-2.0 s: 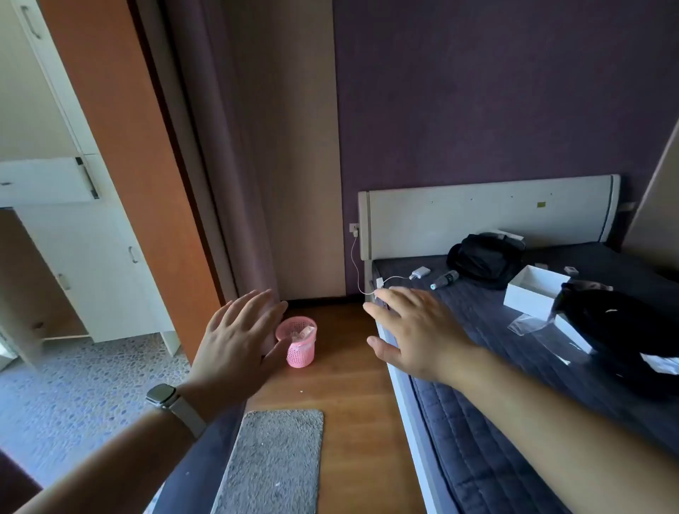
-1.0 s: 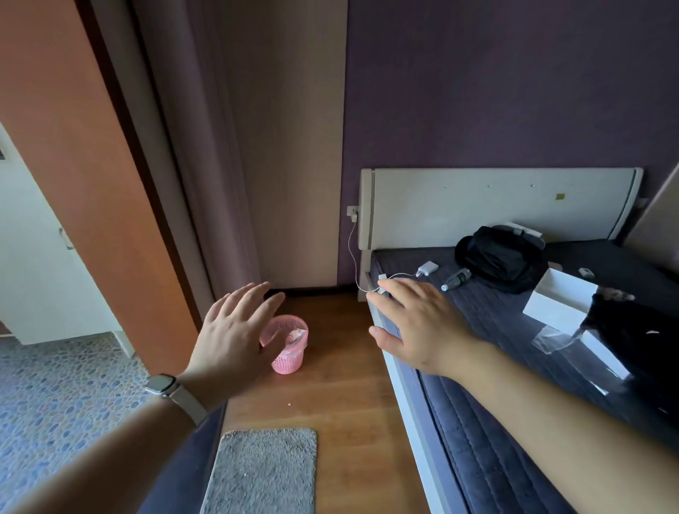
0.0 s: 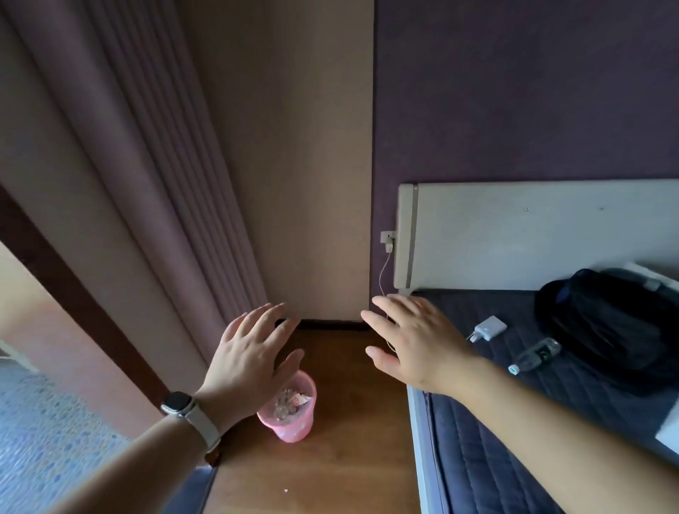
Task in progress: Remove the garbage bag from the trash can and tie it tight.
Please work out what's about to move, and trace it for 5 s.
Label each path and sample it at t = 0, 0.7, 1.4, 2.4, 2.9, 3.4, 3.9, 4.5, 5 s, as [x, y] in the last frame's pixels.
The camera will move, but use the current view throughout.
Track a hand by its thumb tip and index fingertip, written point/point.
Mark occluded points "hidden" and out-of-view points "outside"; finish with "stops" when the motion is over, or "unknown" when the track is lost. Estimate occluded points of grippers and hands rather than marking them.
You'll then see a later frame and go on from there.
translucent plastic garbage bag: [290, 403] [290, 403] [290, 403] [290, 403] [290, 403] [290, 403] [286, 423] [285, 437] [287, 431]
pink plastic trash basket: [290, 409] [290, 409] [290, 409] [290, 409] [290, 409] [287, 404] [282, 429] [281, 442] [283, 434]
left hand: [300, 346]/[292, 326] [268, 254]/[263, 248] [226, 290]/[212, 287] [298, 404]/[284, 405] [298, 415]/[284, 417] [291, 420]/[284, 430] [281, 452]/[280, 452] [277, 474]/[285, 479] [282, 459]/[284, 463]
right hand: [371, 345]/[371, 315] [308, 246]/[307, 234] [259, 267]/[250, 263] [307, 381]/[298, 379] [307, 374]/[297, 369] [303, 376]/[299, 373] [300, 400]/[298, 395] [296, 408]/[303, 408] [298, 408]/[302, 404]

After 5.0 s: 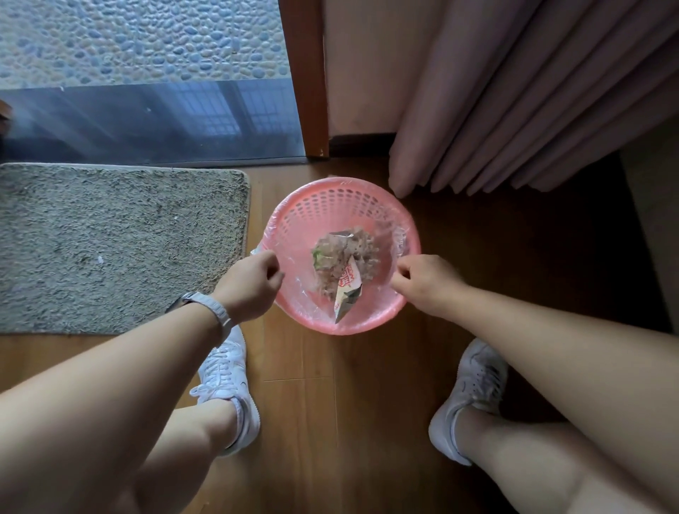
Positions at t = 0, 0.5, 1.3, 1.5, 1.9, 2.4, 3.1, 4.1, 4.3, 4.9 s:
translucent plastic garbage bag: [343, 264] [340, 264] [341, 268] [336, 277] [333, 279] [339, 281] [368, 272] [341, 285] [345, 288] [352, 276]
pink plastic trash basket: [341, 255] [338, 255] [336, 259] [328, 270] [331, 272] [336, 272] [332, 282] stops
left hand: [280, 269]/[274, 277] [264, 254]/[253, 248] [282, 265]/[276, 272] [309, 274]/[301, 283] [296, 243]/[261, 236] [308, 255]/[312, 258] [354, 292]/[374, 302] [312, 305]/[295, 309] [302, 300]/[291, 309] [327, 230]/[317, 242]
right hand: [396, 278]/[408, 289] [414, 252]/[424, 251] [405, 264]/[416, 271] [401, 274]/[416, 279] [411, 255]/[417, 261] [406, 264]/[407, 270] [405, 263]/[413, 262] [382, 288]/[384, 284] [390, 276]/[402, 283] [419, 264]/[411, 281]

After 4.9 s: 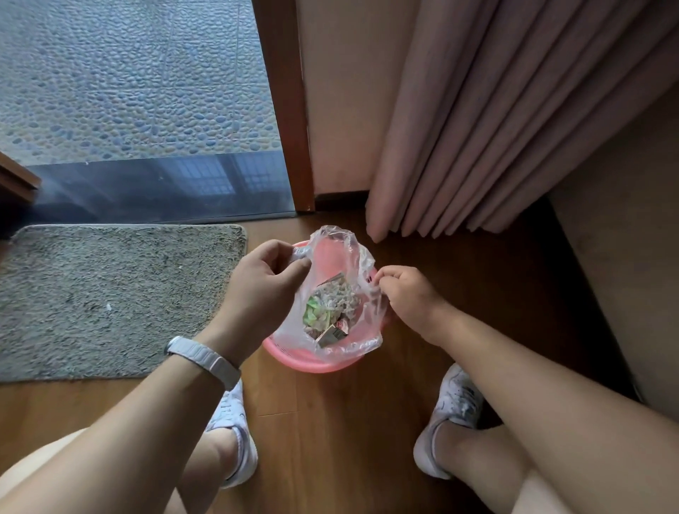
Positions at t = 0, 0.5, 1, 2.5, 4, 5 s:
translucent plastic garbage bag: [333, 300] [331, 282] [326, 287] [325, 293] [333, 291] [329, 264]
left hand: [311, 259]/[304, 269] [310, 243]/[308, 243] [322, 233]/[320, 232] [315, 235]/[317, 233] [333, 251]/[311, 247] [314, 224]/[311, 226]
right hand: [381, 285]/[375, 298] [366, 256]/[377, 266] [341, 230]/[338, 236] [337, 230]/[338, 234] [344, 279]/[334, 281] [350, 210]/[351, 215]

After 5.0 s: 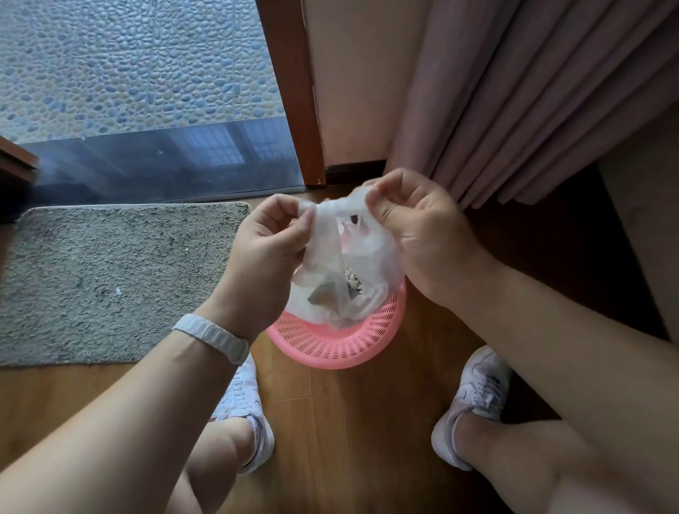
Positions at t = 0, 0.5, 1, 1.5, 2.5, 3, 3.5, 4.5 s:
translucent plastic garbage bag: [339, 265] [337, 257] [334, 261] [343, 305] [327, 212] hidden hidden hidden
left hand: [320, 214]/[316, 219] [276, 221]/[266, 222] [294, 216]/[286, 217] [339, 238]/[328, 213] [313, 127]/[316, 123] unknown
right hand: [365, 197]/[366, 202] [407, 193]/[411, 197] [410, 189]/[407, 196] [336, 219]/[332, 220] [320, 190]/[326, 183] outside unknown

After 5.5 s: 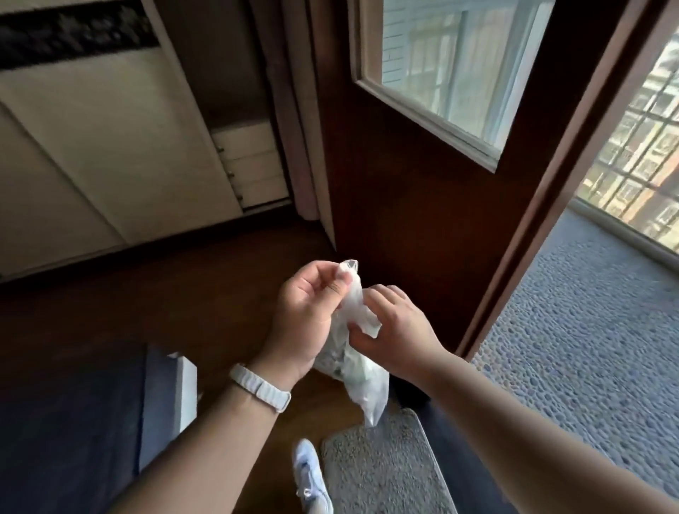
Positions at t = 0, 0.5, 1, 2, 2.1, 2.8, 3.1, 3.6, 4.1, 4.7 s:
translucent plastic garbage bag: [353, 355] [235, 231] [207, 188] [166, 133] [150, 132] [41, 141] [0, 142] outside outside outside
left hand: [348, 271]/[352, 275] [218, 171]/[220, 171] [189, 145]/[191, 145] [143, 100]/[143, 100] [127, 98]/[127, 101] [6, 111]/[5, 111] outside outside outside outside
right hand: [352, 327]/[357, 303] [242, 218]/[247, 201] [212, 181]/[215, 170] [162, 128]/[160, 124] [150, 130]/[147, 124] [35, 138]/[29, 134] outside outside outside outside

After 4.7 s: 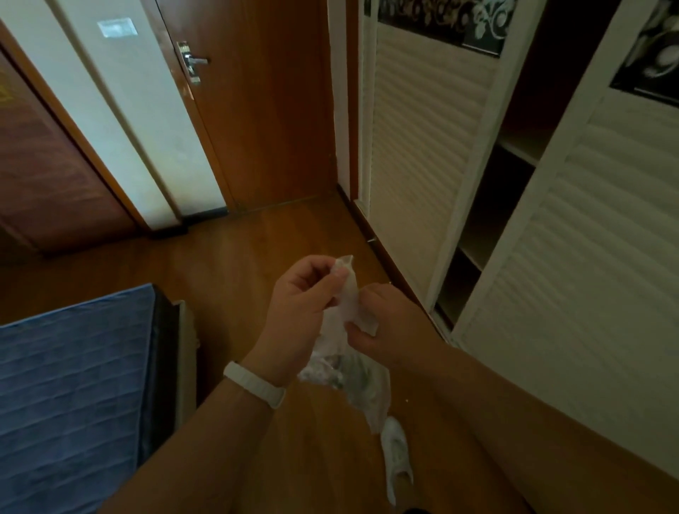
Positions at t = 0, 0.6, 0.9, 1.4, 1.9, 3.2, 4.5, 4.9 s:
translucent plastic garbage bag: [346, 358] [325, 189] [275, 167] [209, 122] [197, 109] [152, 96] [192, 193] [193, 199]
left hand: [340, 269]/[348, 270] [311, 144]/[315, 141] [259, 127]/[264, 125] [191, 88]/[194, 88] [181, 82]/[185, 82] [142, 81]/[142, 80] [186, 188]/[184, 185] [186, 198]/[184, 197]
right hand: [341, 322]/[350, 309] [322, 187]/[320, 175] [272, 164]/[271, 157] [212, 118]/[212, 113] [198, 109]/[199, 106] [156, 100]/[155, 97] [195, 196]/[193, 195] [195, 195]/[195, 196]

